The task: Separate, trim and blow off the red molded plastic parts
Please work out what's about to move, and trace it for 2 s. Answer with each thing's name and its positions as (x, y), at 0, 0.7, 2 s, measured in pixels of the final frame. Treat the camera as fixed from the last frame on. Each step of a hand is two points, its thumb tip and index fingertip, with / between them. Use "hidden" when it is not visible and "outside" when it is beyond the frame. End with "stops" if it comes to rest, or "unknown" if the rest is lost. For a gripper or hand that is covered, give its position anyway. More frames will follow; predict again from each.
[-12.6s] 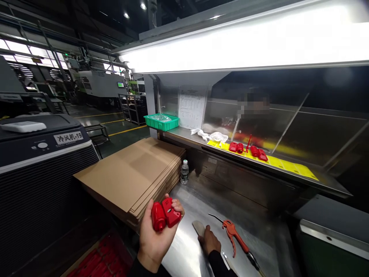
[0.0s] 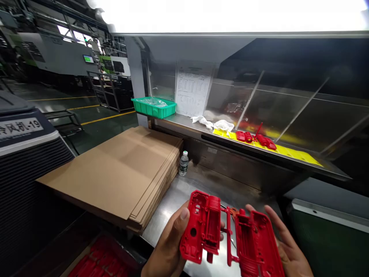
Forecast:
red molded housing pair on runner: (229, 237) (209, 224) (215, 239)
left hand: (185, 207)/(205, 205) (179, 196)/(195, 196) (205, 219)/(208, 219)

